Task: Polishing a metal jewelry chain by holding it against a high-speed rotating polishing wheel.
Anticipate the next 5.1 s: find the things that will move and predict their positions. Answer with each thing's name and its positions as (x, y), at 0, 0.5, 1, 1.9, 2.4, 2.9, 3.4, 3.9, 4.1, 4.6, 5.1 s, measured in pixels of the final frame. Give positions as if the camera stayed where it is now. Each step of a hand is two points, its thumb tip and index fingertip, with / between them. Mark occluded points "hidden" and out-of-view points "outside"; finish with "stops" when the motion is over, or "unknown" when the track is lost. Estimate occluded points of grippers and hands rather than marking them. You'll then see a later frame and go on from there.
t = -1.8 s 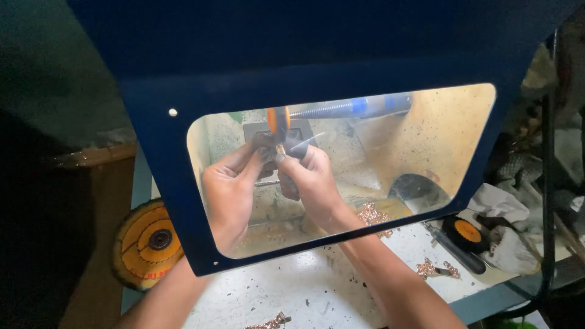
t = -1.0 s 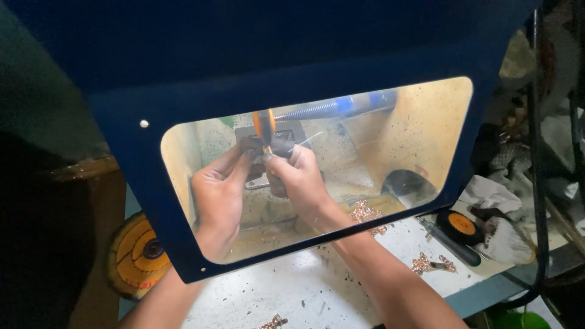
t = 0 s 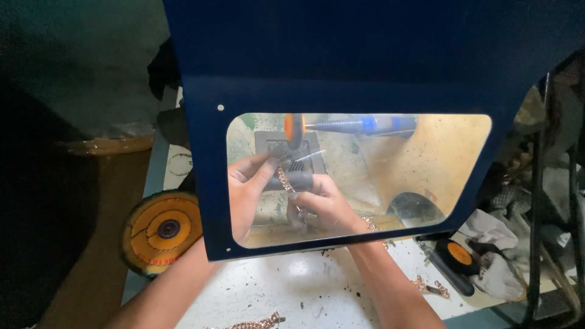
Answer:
rose-gold chain bracelet: (286, 183) (287, 177) (291, 156) (295, 155) (296, 153) (295, 154) (294, 162) (295, 156) stops
left hand: (278, 154)/(279, 145) (284, 154)/(281, 144) (288, 147)/(289, 144) (289, 148)/(288, 139) (289, 150)/(288, 140) (287, 148)/(285, 138) (288, 168)/(281, 151) (287, 157)/(280, 142) (291, 148)/(285, 139) (285, 148)/(281, 138) (284, 147)/(281, 138)
right hand: (281, 203)/(280, 208) (291, 197)/(275, 183) (287, 159)/(280, 167) (292, 156)/(295, 181) (293, 152)/(296, 181) (293, 153)/(294, 175) (290, 163)/(294, 188) (292, 157)/(295, 182) (294, 152)/(295, 172) (290, 156)/(282, 178) (287, 155)/(284, 173)

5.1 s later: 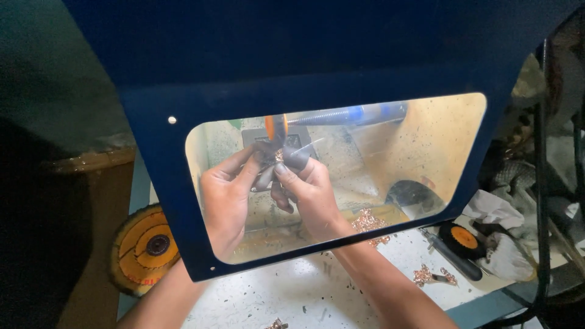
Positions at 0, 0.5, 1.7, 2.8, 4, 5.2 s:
rose-gold chain bracelet: (279, 157) (280, 156) (283, 163) (280, 174) (290, 167) (280, 170)
left hand: (266, 147)/(263, 138) (267, 150)/(264, 139) (261, 156)/(268, 147) (260, 153)/(277, 147) (266, 168)/(270, 156) (270, 170)/(271, 149)
right hand: (268, 157)/(266, 176) (270, 159)/(271, 180) (280, 170)/(283, 181) (291, 190)/(260, 167) (307, 175)/(314, 182) (280, 185)/(279, 191)

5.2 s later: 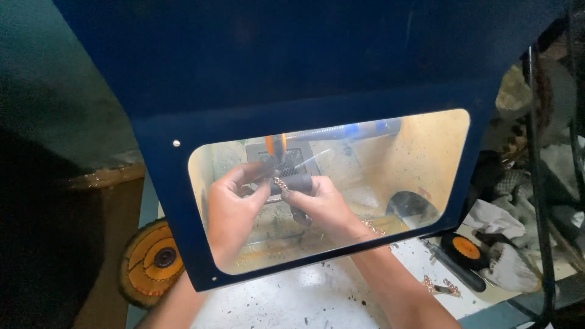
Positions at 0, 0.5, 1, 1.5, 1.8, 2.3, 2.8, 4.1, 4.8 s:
rose-gold chain bracelet: (281, 184) (278, 167) (277, 168) (277, 168) (278, 172) (277, 168) (277, 166) (282, 176) (278, 171)
left hand: (271, 183)/(272, 163) (275, 166)/(271, 153) (274, 166)/(270, 153) (270, 163)/(268, 152) (267, 163)/(267, 151) (270, 161)/(266, 149) (270, 162)/(267, 150) (274, 168)/(268, 153) (270, 163)/(267, 152)
right hand: (281, 197)/(280, 203) (270, 168)/(278, 193) (272, 166)/(280, 194) (270, 168)/(269, 192) (268, 171)/(271, 192) (271, 166)/(266, 184) (272, 163)/(269, 188) (282, 183)/(282, 192) (274, 171)/(281, 193)

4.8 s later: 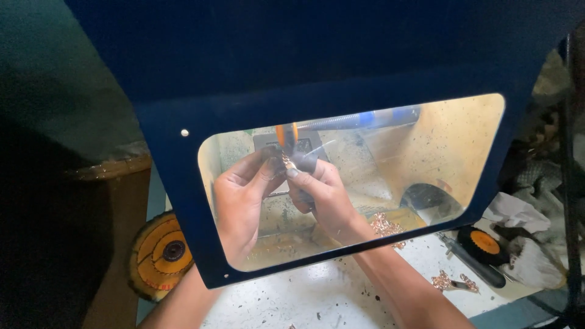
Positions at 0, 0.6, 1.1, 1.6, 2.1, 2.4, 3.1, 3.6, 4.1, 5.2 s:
rose-gold chain bracelet: (288, 164) (290, 185) (296, 178) (299, 175) (289, 187) (290, 184) (285, 187) (270, 185) (260, 187) (279, 179)
green polishing compound bar: hidden hidden hidden hidden hidden hidden (307, 187) (294, 179) (298, 177) (336, 188)
left hand: (280, 155)/(276, 143) (277, 164)/(277, 155) (271, 168)/(276, 158) (276, 171)/(271, 156) (277, 186)/(283, 172) (283, 183)/(290, 177) (280, 186)/(276, 177) (276, 191)/(269, 171) (278, 190)/(269, 178) (275, 174)/(270, 162)
right hand: (284, 164)/(291, 187) (292, 198)/(296, 212) (306, 188)/(294, 187) (314, 180)/(296, 165) (302, 192)/(296, 172) (297, 191)/(296, 174) (318, 196)/(319, 188) (287, 175)/(301, 137) (283, 179)/(300, 139) (278, 193)/(288, 201)

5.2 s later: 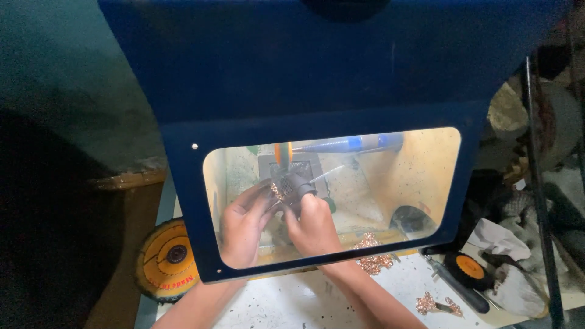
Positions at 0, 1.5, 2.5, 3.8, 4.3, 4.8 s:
rose-gold chain bracelet: (279, 193) (288, 198) (289, 188) (288, 178) stops
left hand: (275, 188)/(272, 178) (279, 195)/(265, 177) (277, 180)/(274, 170) (281, 167)/(275, 169) (283, 174)/(274, 165) (281, 170)/(273, 157)
right hand: (277, 206)/(286, 213) (296, 201)/(288, 194) (293, 196)/(295, 200) (292, 184)/(288, 188) (306, 187)/(298, 179) (299, 185)/(294, 176)

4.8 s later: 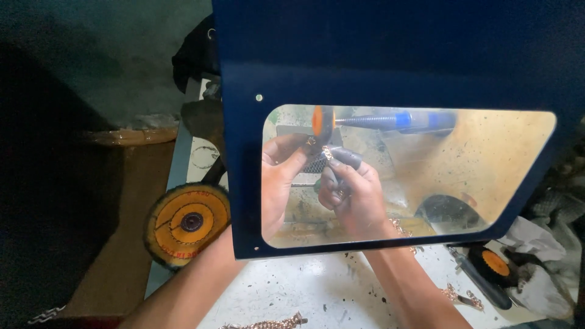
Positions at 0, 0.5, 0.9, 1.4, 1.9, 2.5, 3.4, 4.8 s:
rose-gold chain bracelet: (326, 153) (325, 149) (323, 148) (327, 150) (338, 156) (338, 153) (328, 149) (328, 164)
left hand: (320, 142)/(309, 126) (310, 138)/(303, 124) (311, 140)/(305, 126) (312, 142)/(304, 126) (322, 147)/(315, 126) (318, 142)/(311, 124) (300, 152)/(299, 125) (331, 178)/(316, 153)
right hand: (330, 161)/(324, 151) (325, 154)/(322, 160) (322, 152)/(326, 165) (330, 159)/(344, 183) (353, 163)/(362, 186) (345, 158)/(371, 188) (322, 153)/(337, 169) (318, 168)/(323, 149)

